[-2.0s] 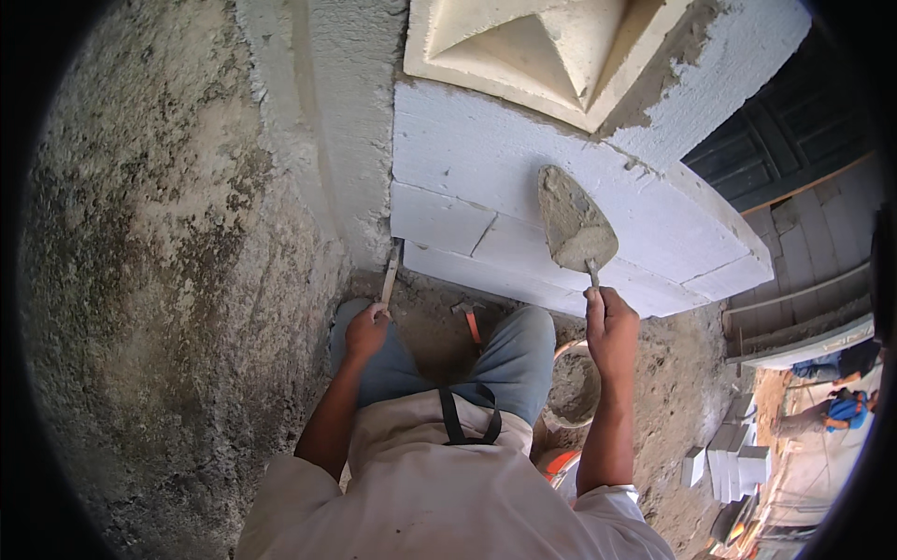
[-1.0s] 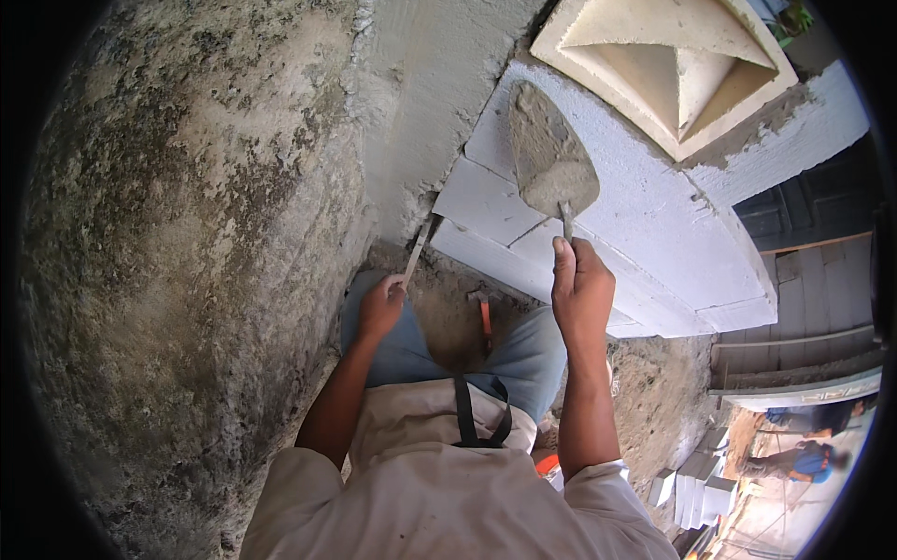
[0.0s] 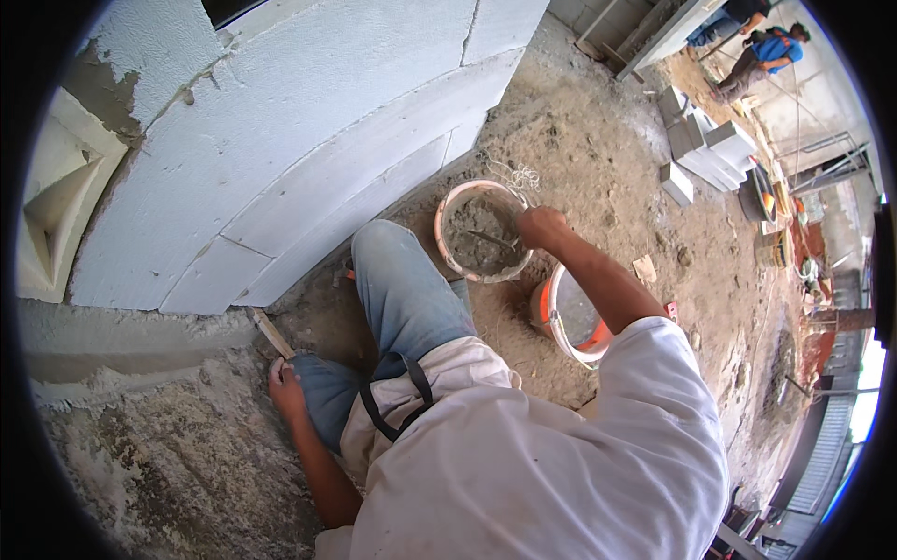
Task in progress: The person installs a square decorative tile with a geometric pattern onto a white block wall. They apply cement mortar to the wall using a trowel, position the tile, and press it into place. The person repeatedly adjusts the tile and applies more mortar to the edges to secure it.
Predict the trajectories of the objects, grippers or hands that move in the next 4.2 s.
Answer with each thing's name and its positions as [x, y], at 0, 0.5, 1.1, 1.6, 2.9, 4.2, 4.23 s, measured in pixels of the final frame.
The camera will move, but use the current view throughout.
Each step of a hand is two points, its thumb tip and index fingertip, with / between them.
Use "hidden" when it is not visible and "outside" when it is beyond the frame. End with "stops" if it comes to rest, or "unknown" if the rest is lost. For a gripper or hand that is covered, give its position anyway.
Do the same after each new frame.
pointed steel trowel with wooden handle: [496, 241] [491, 246] [292, 252] [84, 296] [114, 296] [85, 306] [85, 307]
left hand: [283, 365]/[281, 358] [286, 365]/[282, 358] [300, 352]/[297, 348] [295, 357]/[291, 352] [298, 356]/[295, 350] [297, 370]/[293, 364] [297, 370]/[293, 364]
right hand: [533, 239]/[530, 234] [518, 261]/[518, 256] [380, 339]/[356, 307] [132, 346]/[150, 336] [176, 397]/[171, 381] [115, 364]/[131, 370] [114, 363]/[131, 370]

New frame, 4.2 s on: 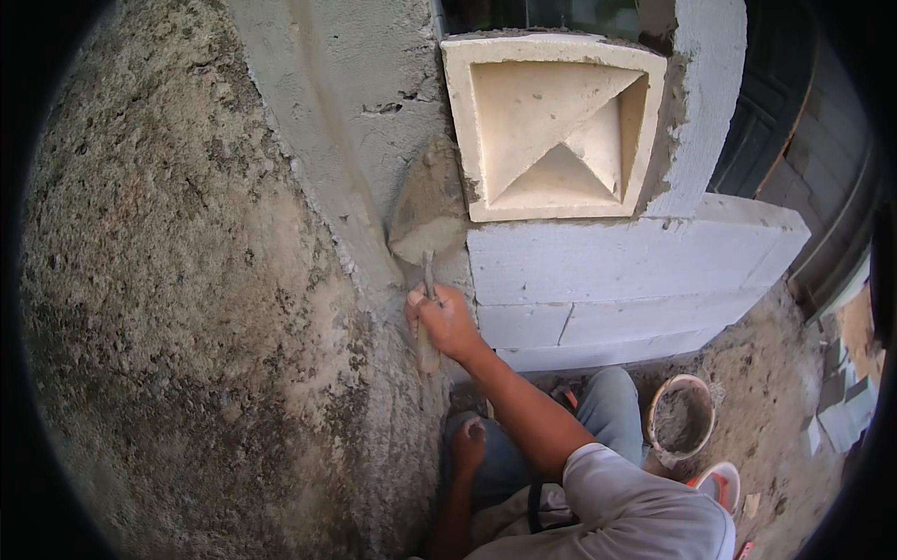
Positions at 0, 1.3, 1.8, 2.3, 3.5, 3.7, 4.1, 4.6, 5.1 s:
pointed steel trowel with wooden handle: [428, 235] [558, 295] [491, 107] [698, 57] [468, 228] [473, 232] [489, 226] stops
left hand: [480, 427]/[476, 421] [488, 423]/[486, 417] [488, 418]/[485, 411] [510, 410]/[510, 403] [484, 420]/[484, 417] stops
right hand: [413, 294]/[417, 312] [566, 378]/[606, 362] [590, 78]/[612, 59] [806, 74]/[831, 95] [406, 285]/[428, 279] [407, 294]/[427, 287] [431, 308]/[446, 294] [421, 293]/[440, 279] [430, 292]/[446, 279]

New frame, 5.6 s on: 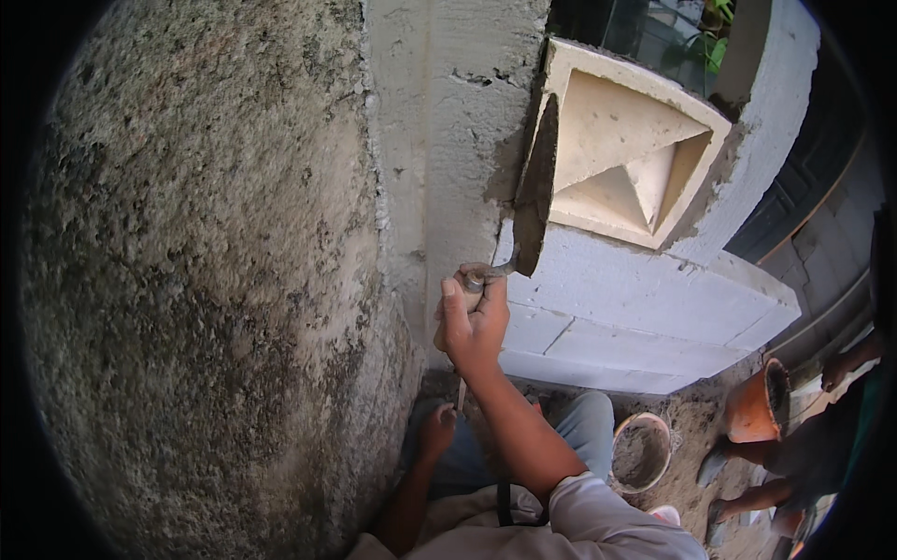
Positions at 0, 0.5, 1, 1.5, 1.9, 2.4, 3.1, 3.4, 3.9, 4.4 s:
pointed steel trowel with wooden handle: [527, 231] [541, 255] [631, 218] [650, 170] [618, 245] [622, 216] [603, 258] [652, 137] [581, 339] [650, 493]
right hand: [445, 283]/[460, 275] [452, 295]/[467, 287] [586, 320]/[587, 312] [671, 271]/[688, 276] [642, 331]/[660, 324] [641, 314]/[659, 309] [631, 335]/[640, 327] [670, 241]/[675, 253] [613, 396]/[619, 382] [627, 522]/[635, 521]

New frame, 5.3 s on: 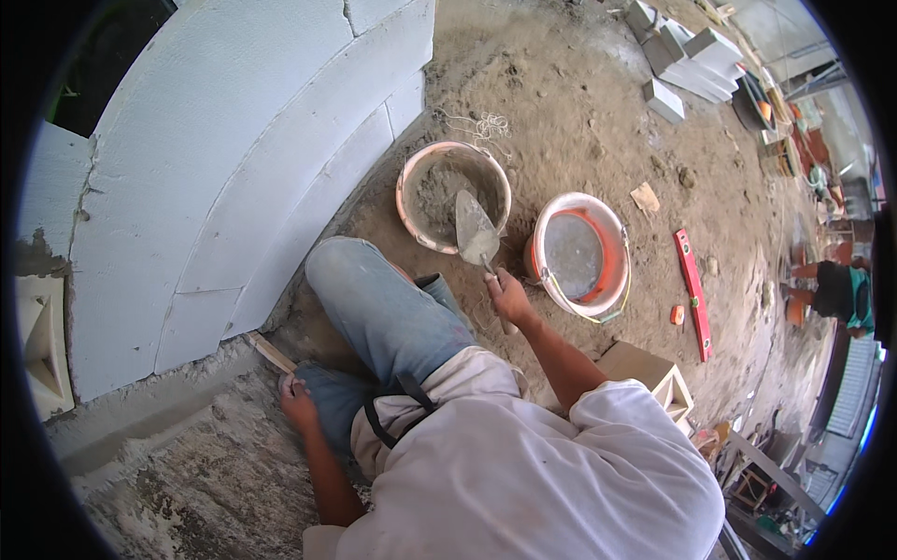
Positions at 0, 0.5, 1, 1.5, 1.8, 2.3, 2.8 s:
pointed steel trowel with wooden handle: [479, 241] [504, 253] [469, 179] [446, 161] [134, 145] hidden [87, 191]
left hand: [294, 381]/[292, 374] [304, 388]/[300, 384] [158, 516]/[148, 507] unknown
right hand: [489, 279]/[492, 285] [522, 308]/[526, 298] [490, 204]/[494, 197] [514, 241]/[523, 224] [239, 111]/[266, 52] [80, 127]/[103, 91] [142, 163]/[150, 123]

